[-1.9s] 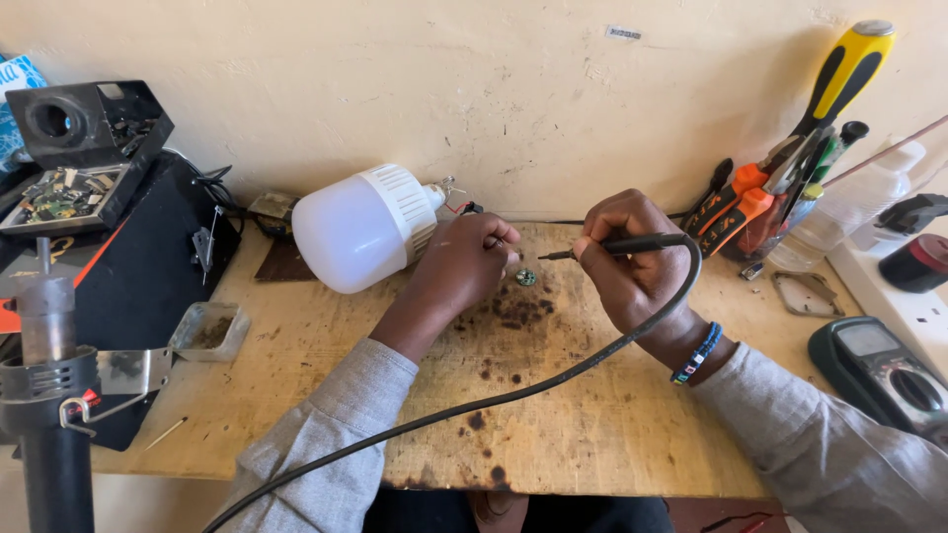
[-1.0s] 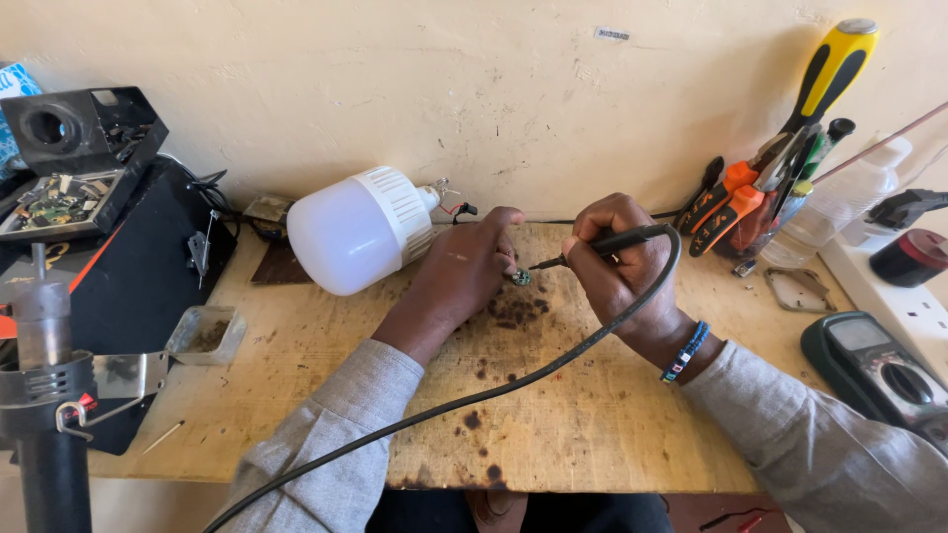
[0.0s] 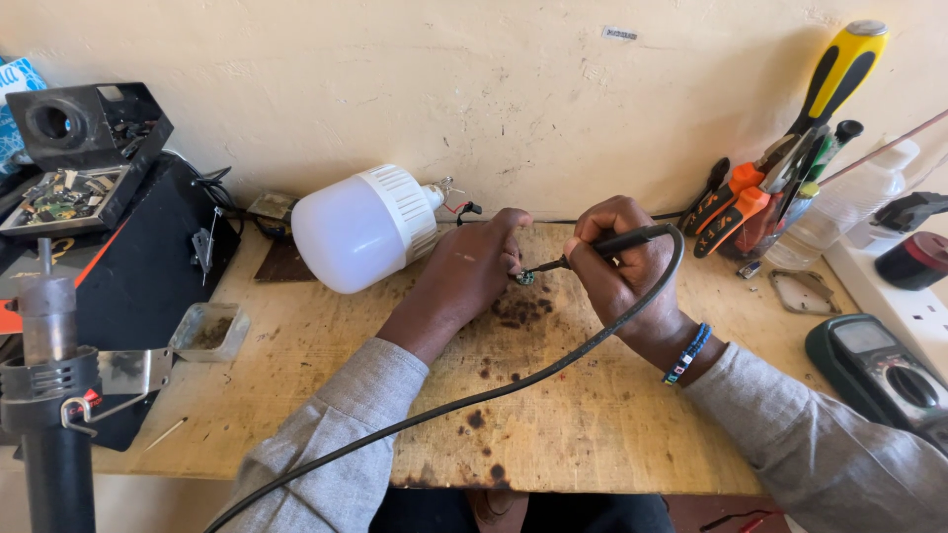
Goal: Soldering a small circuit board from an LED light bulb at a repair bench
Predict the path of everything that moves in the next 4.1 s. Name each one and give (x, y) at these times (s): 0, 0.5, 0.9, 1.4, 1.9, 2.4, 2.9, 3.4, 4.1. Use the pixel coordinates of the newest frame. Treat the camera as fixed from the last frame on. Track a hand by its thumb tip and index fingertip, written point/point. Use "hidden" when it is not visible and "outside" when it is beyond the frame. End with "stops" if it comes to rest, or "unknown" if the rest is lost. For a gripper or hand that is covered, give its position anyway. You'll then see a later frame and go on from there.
black corded soldering iron: (613, 244) (613, 246) (614, 245) (606, 228) (613, 212) (608, 213) (626, 214) (617, 224) (614, 226)
small round green circuit board: (524, 277) (524, 277) (524, 277) (528, 276) (516, 234) (515, 223) (514, 214) stops
left hand: (510, 257)/(523, 224) (503, 252)/(515, 225) (509, 257)/(511, 253) (520, 270)/(518, 277) (514, 242)/(514, 226) (503, 215)/(506, 206) (508, 217)/(504, 197) stops
right hand: (573, 235)/(588, 243) (575, 233)/(590, 245) (575, 232)/(592, 242) (568, 213)/(590, 219) (580, 201)/(597, 201) (576, 206)/(595, 195) (593, 200)/(612, 197) (583, 207)/(600, 206) (581, 209)/(595, 208)

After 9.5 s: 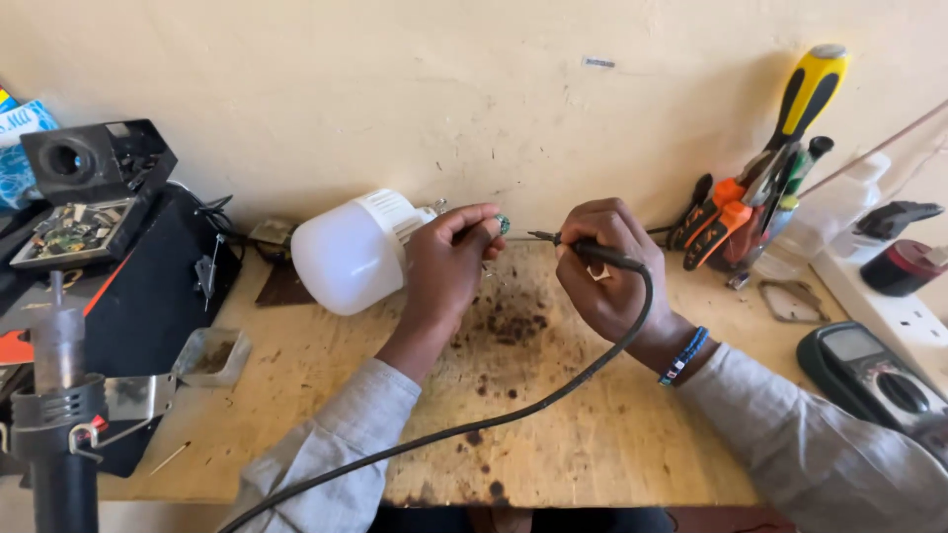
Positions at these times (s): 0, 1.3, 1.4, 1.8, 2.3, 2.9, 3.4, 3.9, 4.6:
black corded soldering iron: (590, 249) (592, 247) (591, 254) (587, 259) (585, 264) stops

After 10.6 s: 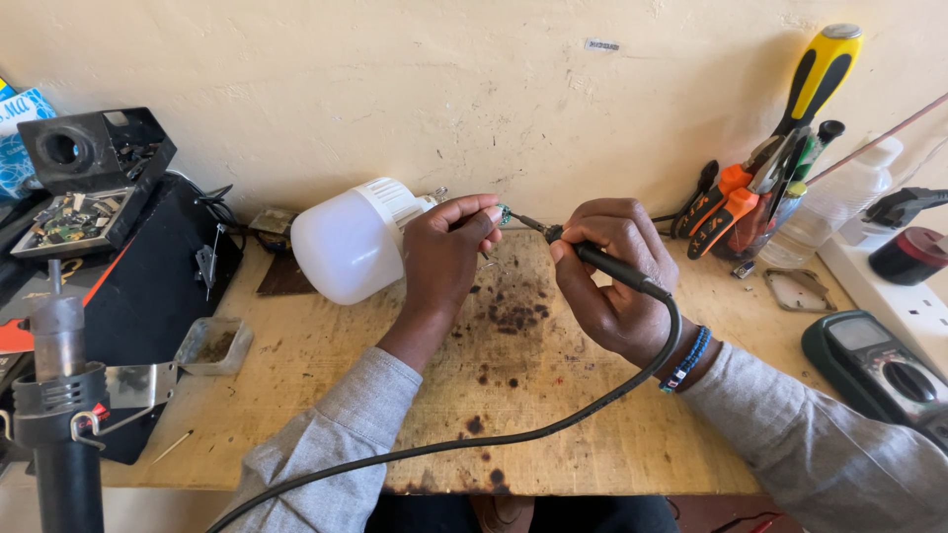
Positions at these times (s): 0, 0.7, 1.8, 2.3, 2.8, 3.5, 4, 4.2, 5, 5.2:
left hand: (494, 212)/(492, 198) (494, 212)/(492, 198) (495, 213)/(493, 199) (493, 213)/(494, 201) (492, 214)/(496, 212) stops

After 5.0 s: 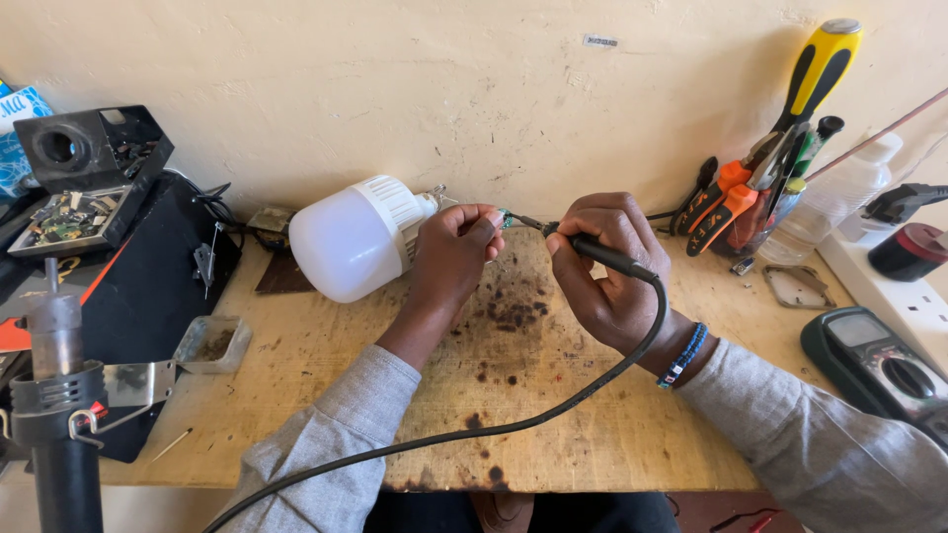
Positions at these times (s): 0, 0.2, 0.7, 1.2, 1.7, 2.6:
black corded soldering iron: (585, 244) (585, 245) (584, 248) (584, 250) (587, 249) (588, 221)
right hand: (554, 230)/(564, 230) (554, 230)/(564, 230) (553, 232)/(562, 232) (555, 232)/(562, 234) (558, 233)/(565, 233) (560, 213)/(576, 212)

